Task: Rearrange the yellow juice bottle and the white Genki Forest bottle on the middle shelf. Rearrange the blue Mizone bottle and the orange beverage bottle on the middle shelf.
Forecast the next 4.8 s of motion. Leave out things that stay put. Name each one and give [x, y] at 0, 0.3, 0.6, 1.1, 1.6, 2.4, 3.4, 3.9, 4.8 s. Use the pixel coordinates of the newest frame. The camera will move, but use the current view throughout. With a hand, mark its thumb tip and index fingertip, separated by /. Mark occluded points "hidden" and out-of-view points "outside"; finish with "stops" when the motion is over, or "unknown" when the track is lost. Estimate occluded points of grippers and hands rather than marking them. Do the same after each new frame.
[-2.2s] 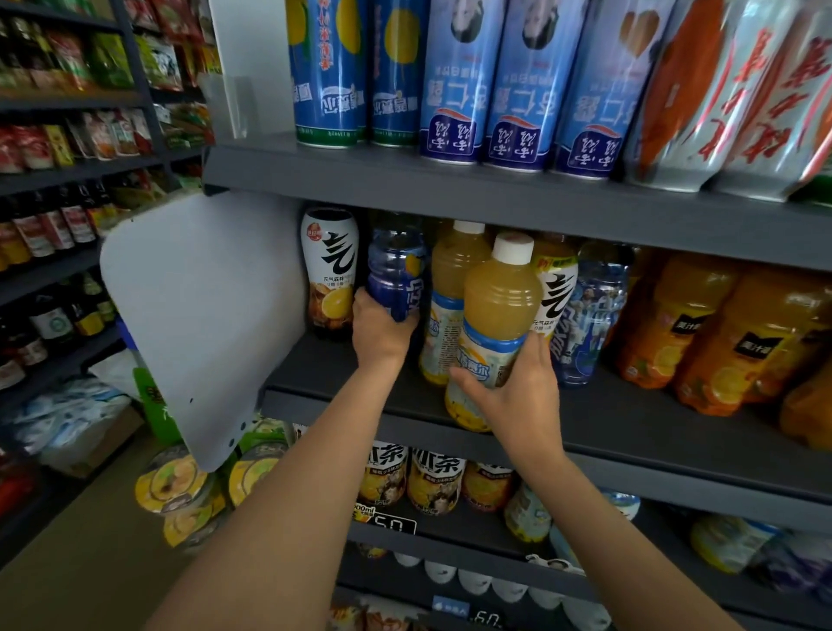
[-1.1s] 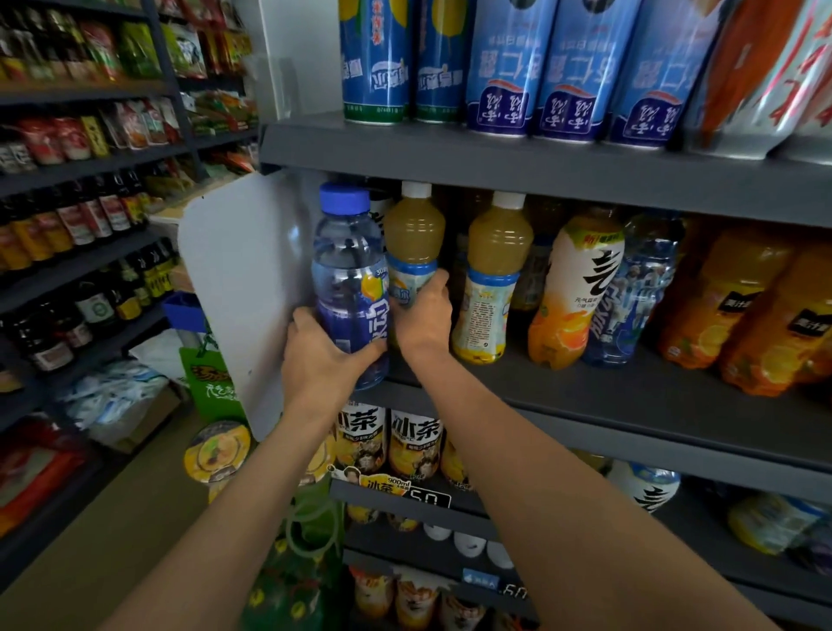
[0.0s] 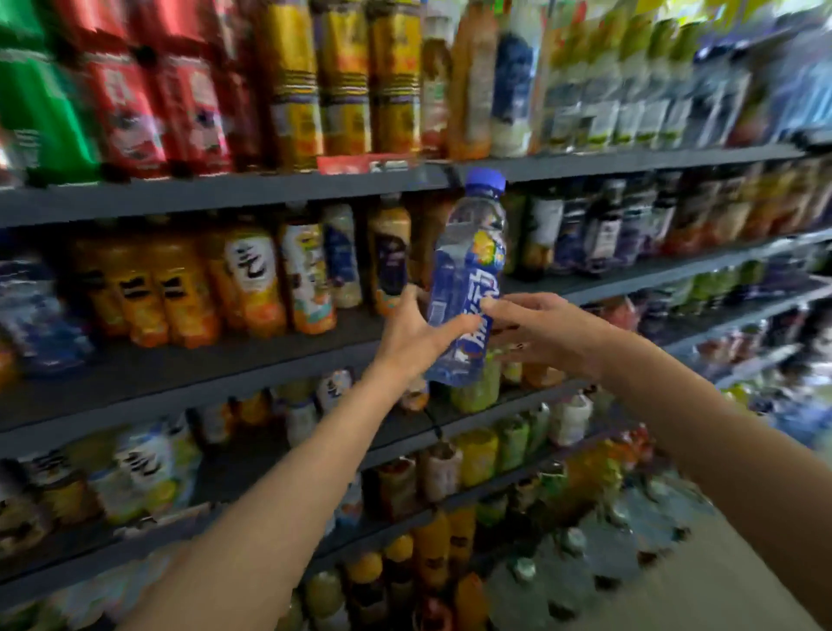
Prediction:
blue Mizone lemon bottle: [465, 280] [752, 234] [819, 268] outside outside outside outside hidden hidden
orange tea bottle: hidden hidden hidden [815, 192] [815, 192] [812, 191] outside outside [632, 251]
left hand: [485, 312]/[442, 299] [740, 284]/[685, 247] [789, 287]/[763, 269] [827, 230]/[815, 220] outside [827, 200]/[802, 189] outside/[828, 196] outside/[802, 238] [639, 277]/[636, 246]
right hand: [476, 305]/[470, 320] [706, 256]/[700, 259] [784, 276]/[794, 272] outside outside [827, 201]/outside outside outside [662, 247]/[624, 210]

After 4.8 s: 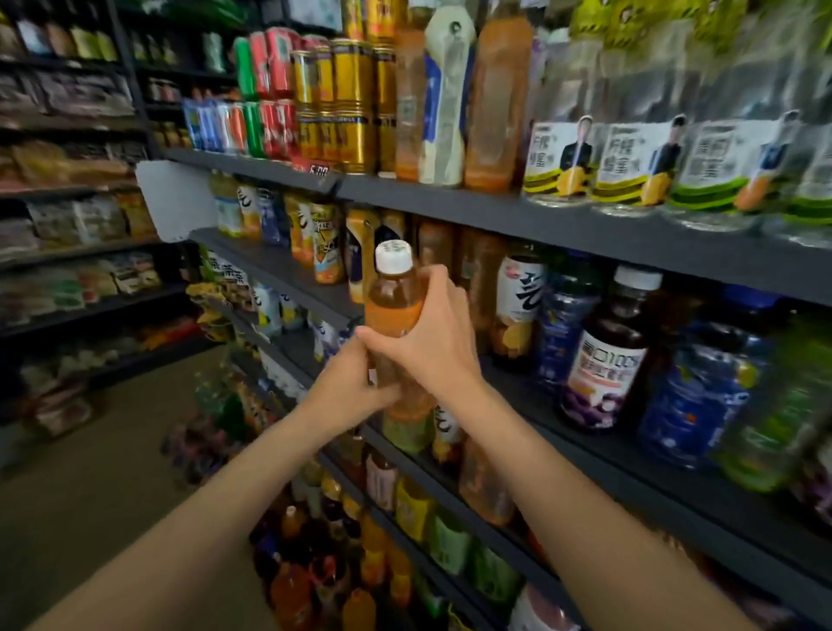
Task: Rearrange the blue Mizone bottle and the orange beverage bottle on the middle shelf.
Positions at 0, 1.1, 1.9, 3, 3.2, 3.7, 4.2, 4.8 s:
orange tea bottle: [397, 332] [422, 277] stops
white Genki Forest bottle with black cap: [517, 306] [517, 306] [505, 295] [232, 269] [202, 299] [244, 331] [345, 385] [367, 390]
left hand: [410, 379]/[410, 330] [391, 268]/[382, 249] [372, 286]/[373, 270] [224, 301]/[232, 277] [183, 330]/[201, 303] [222, 342]/[239, 330] [327, 356]/[334, 341] [343, 369]/[336, 351]
right hand: [356, 326]/[412, 274] [449, 306]/[464, 297] [469, 281]/[529, 270] [201, 269]/[227, 259] [169, 296]/[196, 286] [211, 325]/[247, 319] [317, 381]/[341, 374] [339, 391]/[361, 380]

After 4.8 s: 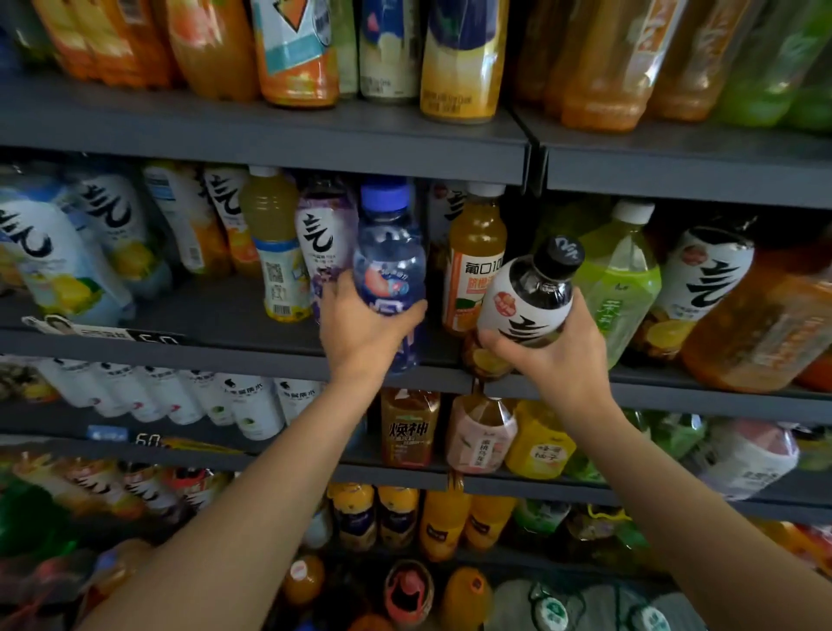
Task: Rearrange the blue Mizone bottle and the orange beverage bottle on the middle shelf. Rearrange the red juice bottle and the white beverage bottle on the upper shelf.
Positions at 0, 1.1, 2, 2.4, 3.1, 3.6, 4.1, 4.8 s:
white Genki Forest bottle with black cap: [523, 310] [387, 251] hidden hidden hidden hidden hidden hidden
blue Mizone peach bottle: [389, 276] [298, 304] hidden hidden outside outside outside outside
left hand: [422, 300]/[367, 277] [331, 334]/[277, 302] unknown
right hand: [482, 337]/[530, 293] [375, 287]/[426, 265] unknown

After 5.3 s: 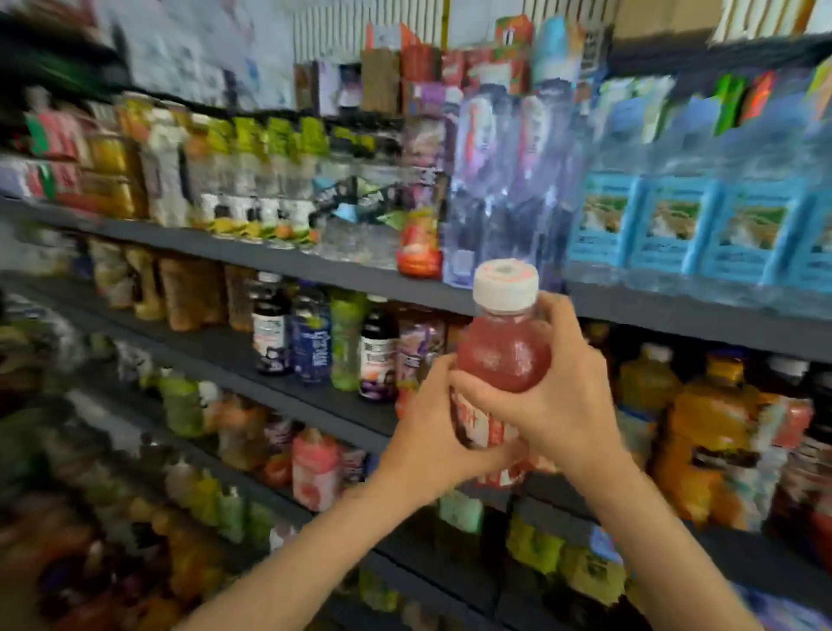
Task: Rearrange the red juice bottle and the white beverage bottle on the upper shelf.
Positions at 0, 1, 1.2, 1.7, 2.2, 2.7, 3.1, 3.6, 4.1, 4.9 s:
red pomegranate juice bottle: [501, 375] [56, 184] [86, 178] [165, 166] [201, 178] stops
white milk tea bottle with blue label: hidden [148, 158] [148, 158] [148, 158] [148, 158] [148, 158] [148, 158] [150, 167] [22, 233] [109, 267]
left hand: [524, 436]/[488, 360] [9, 192]/[10, 182] [54, 194]/[54, 184] [128, 193]/[132, 173] [161, 208]/[150, 170] [169, 205]/[152, 172] [161, 204]/[156, 181] [114, 217]/[113, 202] [59, 266]/[66, 259] [104, 301]/[117, 281]
right hand: [447, 377]/[508, 301] [9, 166]/[62, 156] [43, 158]/[80, 148] [137, 153]/[138, 151] [182, 186]/[179, 115] [197, 189]/[202, 133] [175, 148]/[183, 121] [144, 169]/[172, 153] [17, 246]/[57, 226] [115, 274]/[131, 264]

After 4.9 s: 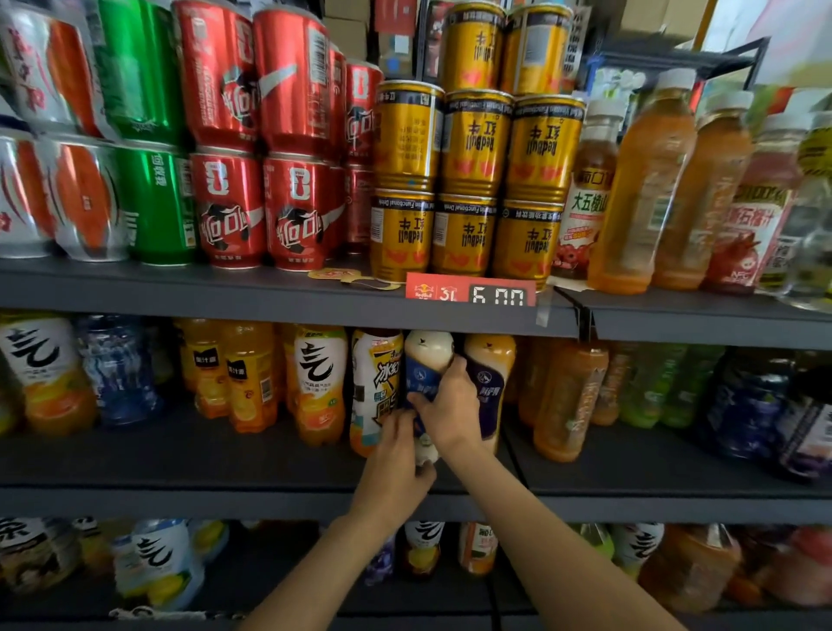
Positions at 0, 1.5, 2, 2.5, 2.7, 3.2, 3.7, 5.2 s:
orange tea bottle: [642, 189] outside [637, 400] stops
orange tea bottle: [703, 195] [703, 195] [703, 195] [703, 195] [703, 195] [702, 196] [772, 181] [675, 425]
left hand: [430, 456]/[420, 405] [655, 418]/[659, 391] [642, 430]/[639, 398] [645, 230]/[611, 179] [626, 231]/[575, 194] [677, 241]/[648, 187] [784, 274]/[714, 198] [693, 461]/[651, 415]
right hand: [413, 392]/[441, 366] [796, 488]/[775, 450] [605, 423]/[639, 401] [797, 262]/[799, 269] [758, 222]/[763, 218] [668, 197]/[749, 156] [725, 197]/[805, 160] [678, 460]/[664, 438]

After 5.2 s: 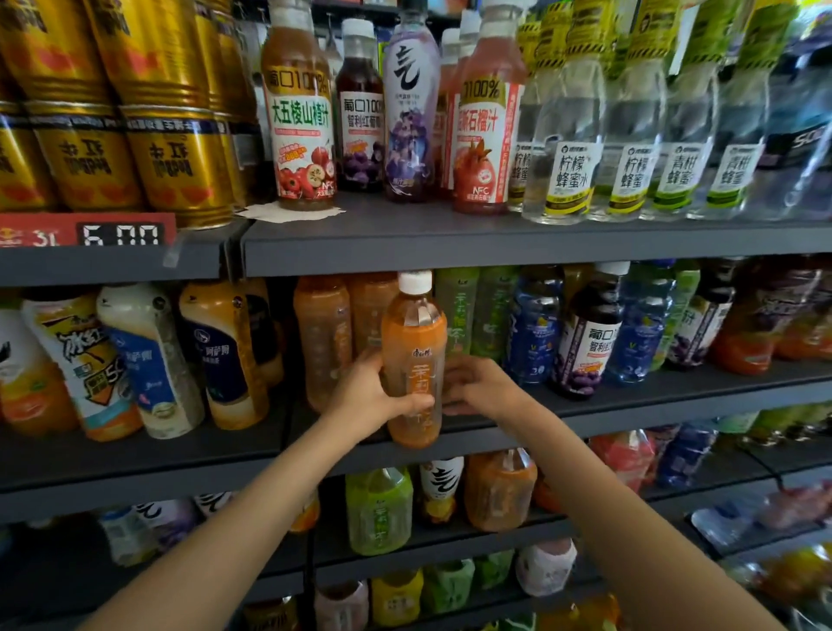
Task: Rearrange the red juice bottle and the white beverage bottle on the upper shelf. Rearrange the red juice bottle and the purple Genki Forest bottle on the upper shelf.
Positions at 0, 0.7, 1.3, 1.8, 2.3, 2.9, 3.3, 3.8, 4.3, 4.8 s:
orange tea bottle: [415, 362] [436, 333] [452, 327] [452, 327] hidden hidden hidden hidden hidden hidden
blue Mizone lemon bottle: [534, 328] [534, 328] [521, 328] [606, 364] outside outside outside outside outside outside
left hand: [434, 397]/[411, 353] [440, 368]/[413, 370] [513, 369]/[483, 326] [605, 445]/[605, 387] outside outside outside outside outside outside
right hand: [440, 397]/[428, 375] [529, 358]/[521, 348] [509, 303]/[542, 264] [632, 351]/[612, 282] outside outside outside outside outside outside

